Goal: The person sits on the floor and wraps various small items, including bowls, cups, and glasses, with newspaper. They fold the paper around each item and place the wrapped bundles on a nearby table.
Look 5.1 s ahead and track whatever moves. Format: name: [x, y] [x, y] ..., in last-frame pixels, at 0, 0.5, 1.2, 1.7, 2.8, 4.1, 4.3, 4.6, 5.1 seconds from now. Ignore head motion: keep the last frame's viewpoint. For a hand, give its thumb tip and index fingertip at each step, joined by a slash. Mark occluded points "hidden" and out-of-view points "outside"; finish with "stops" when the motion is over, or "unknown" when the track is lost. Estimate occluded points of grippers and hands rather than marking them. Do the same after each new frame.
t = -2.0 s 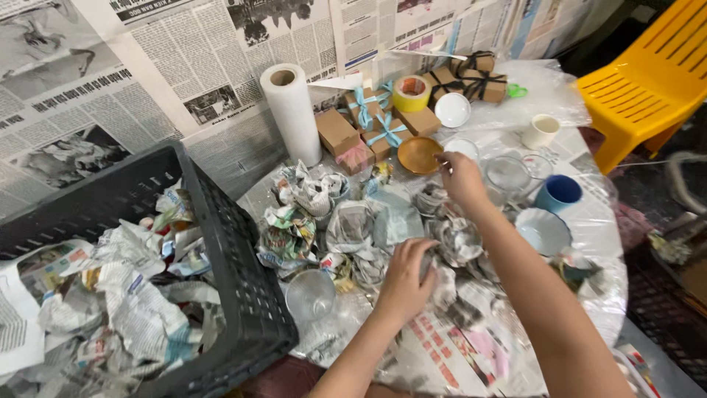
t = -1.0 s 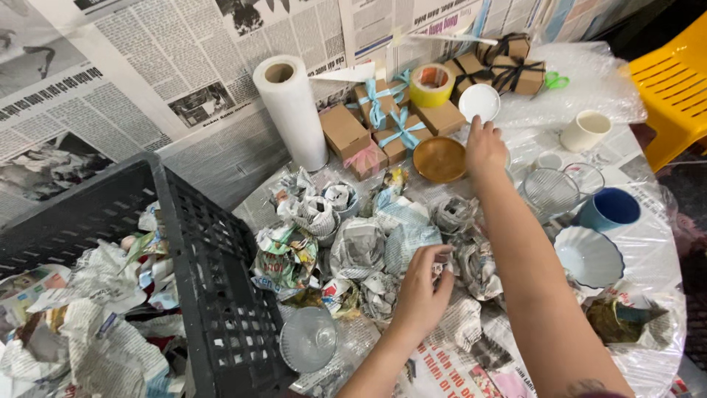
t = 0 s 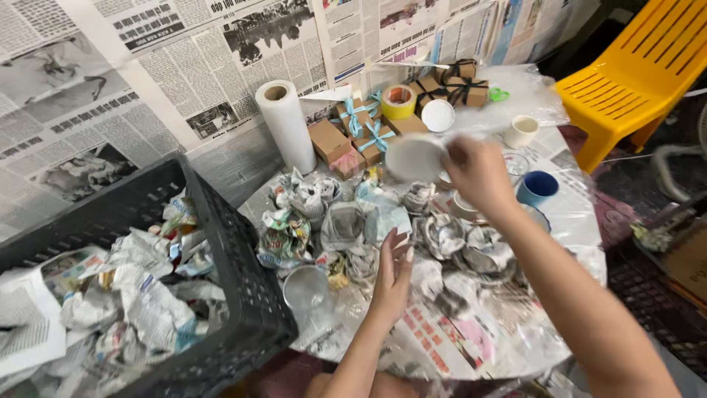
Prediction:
small white saucer: [415, 158] [413, 323] [421, 329] [426, 339] stops
left hand: [411, 255]/[397, 228] [402, 332]/[409, 346] [412, 335]/[399, 336] outside/[488, 377] outside/[522, 382] outside outside outside outside
right hand: [445, 159]/[449, 154] [461, 382]/[453, 368] outside [598, 394]/[632, 396] outside outside outside outside outside

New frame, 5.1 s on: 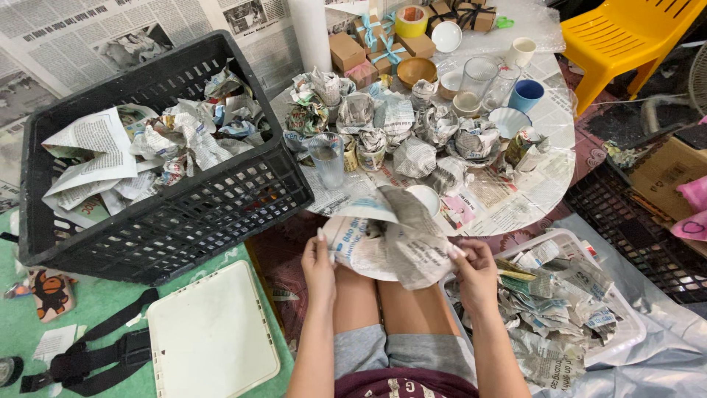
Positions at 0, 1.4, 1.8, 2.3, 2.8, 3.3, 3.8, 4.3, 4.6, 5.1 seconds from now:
tall clear ribbed glass: [327, 160] [327, 160] [327, 160] [327, 160] [355, 161] [433, 220] [433, 284] [412, 288] [438, 279] [441, 315]
newspaper sheet with red masthead: [389, 239] [362, 295] [359, 306] [339, 298] [335, 301] [346, 305] [357, 298] [346, 265] [352, 264] [357, 252]
left hand: [320, 236]/[330, 241] [329, 265]/[328, 257] [336, 276]/[334, 266] [340, 279]/[337, 266] [340, 285]/[335, 269] [353, 272]/[339, 250] [365, 272]/[347, 245] [384, 243]/[346, 211] [393, 270]/[364, 222] [390, 233]/[363, 221]
right hand: [456, 255]/[462, 250] [446, 267]/[447, 266] [429, 269]/[433, 265] [343, 188]/[349, 152] [339, 178]/[357, 161] [464, 208]/[430, 178] [437, 273]/[421, 243] [419, 286]/[400, 243] [439, 277]/[430, 237] [431, 333]/[426, 265]

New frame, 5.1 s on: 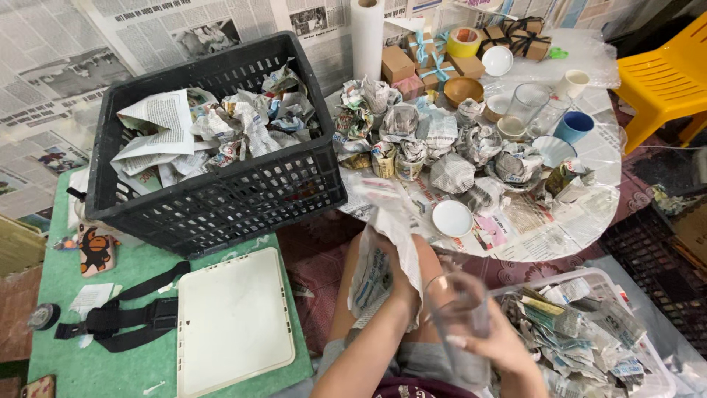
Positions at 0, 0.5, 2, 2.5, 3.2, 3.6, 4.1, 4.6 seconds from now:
tall clear ribbed glass: [462, 327] [428, 318] [497, 332] [432, 301] [411, 261] [389, 265] [381, 276] [392, 277]
newspaper sheet with red masthead: [384, 254] [361, 238] [393, 246] [394, 251] [395, 275] [383, 278] [372, 256] [380, 255]
left hand: [419, 240]/[393, 226] [392, 239]/[384, 229] [452, 276]/[438, 247] [457, 299]/[451, 269] [350, 257]/[321, 239] [349, 292]/[346, 283] [386, 309]/[370, 285] [394, 292]/[389, 264]
right hand: [452, 341]/[453, 275] [423, 332]/[420, 272] [506, 342]/[480, 283] [419, 287]/[412, 260] [390, 270]/[395, 233] [373, 283]/[377, 232] [382, 280]/[371, 257] [405, 290]/[401, 264]

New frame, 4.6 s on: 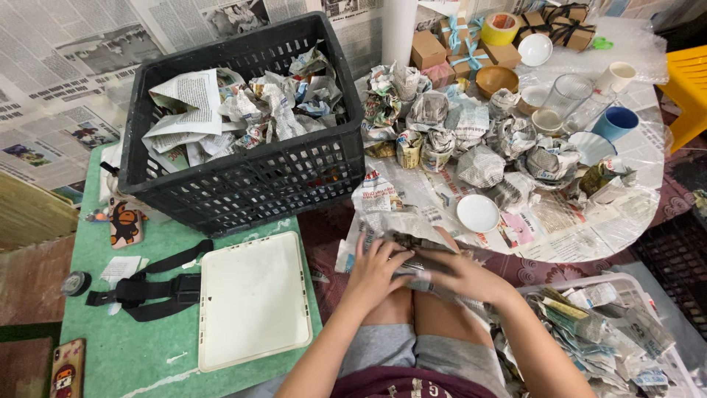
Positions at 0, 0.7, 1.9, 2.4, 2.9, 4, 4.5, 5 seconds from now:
newspaper sheet with red masthead: [400, 241] [407, 237] [411, 239] [402, 236] [402, 239] [413, 250] [417, 249] [408, 246]
left hand: [413, 278]/[409, 251] [418, 244]/[410, 238] [412, 236]/[402, 236] [421, 233]/[414, 229] [421, 243]/[417, 239] [425, 288]/[416, 242] [415, 248]/[417, 224] [417, 233]/[405, 233]
right hand: [424, 277]/[421, 251] [442, 261]/[437, 244] [423, 281]/[428, 240] [433, 288]/[424, 246] [426, 293]/[421, 254] [470, 230]/[455, 236] [475, 265]/[469, 261] [416, 281]/[426, 238]

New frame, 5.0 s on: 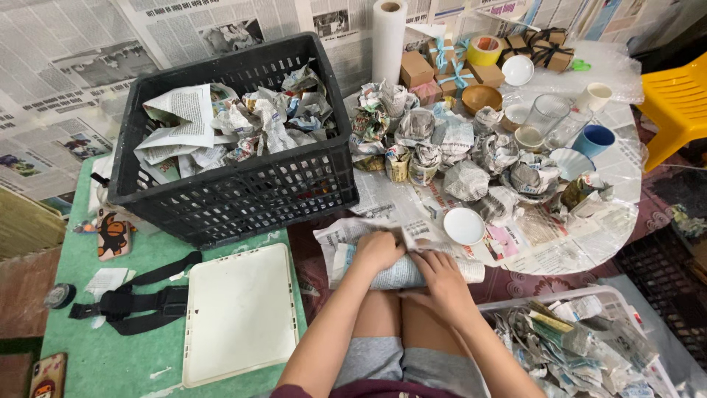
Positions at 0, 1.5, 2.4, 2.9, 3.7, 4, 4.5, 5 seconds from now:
newspaper sheet with red masthead: [398, 261] [398, 264] [388, 241] [408, 222] [485, 272] [475, 276] [460, 256] [453, 270]
left hand: [407, 248]/[396, 248] [398, 247]/[391, 243] [396, 274]/[381, 262] [423, 270]/[406, 230] [405, 241]/[422, 235] [414, 243]/[431, 246] [434, 277]/[425, 224] [449, 287]/[449, 267]
right hand: [405, 296]/[414, 253] [401, 289]/[405, 241] [399, 266]/[402, 226] [410, 263]/[438, 214] [424, 268]/[443, 237] [423, 279]/[440, 248] [419, 279]/[441, 245] [421, 281]/[434, 257]

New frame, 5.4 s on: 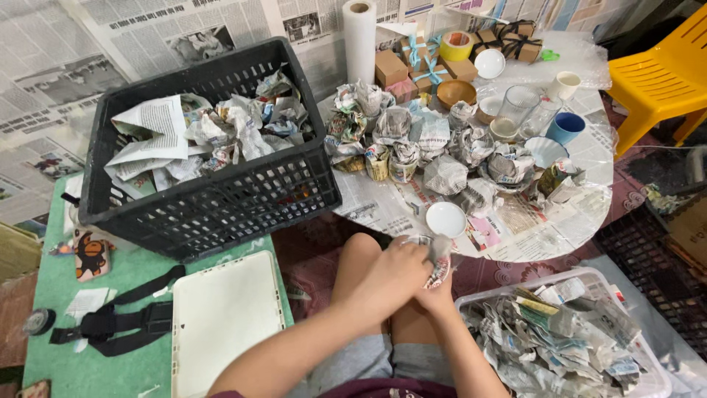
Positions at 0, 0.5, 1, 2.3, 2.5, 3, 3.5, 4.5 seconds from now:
newspaper sheet with red masthead: [433, 261] [429, 259] [446, 254] [433, 266] [437, 258] [433, 257] [430, 264] [446, 271]
left hand: [419, 272]/[420, 268] [417, 270]/[416, 268] [426, 265]/[424, 263] [426, 269]/[424, 268] [434, 277]/[427, 273] [429, 285]/[417, 278] [424, 269]/[422, 268] [388, 244]/[411, 237]
right hand: [401, 275]/[420, 250] [393, 278]/[419, 241] [405, 272]/[425, 246] [398, 283]/[428, 247] [403, 276]/[420, 252] [410, 274]/[431, 247] stops

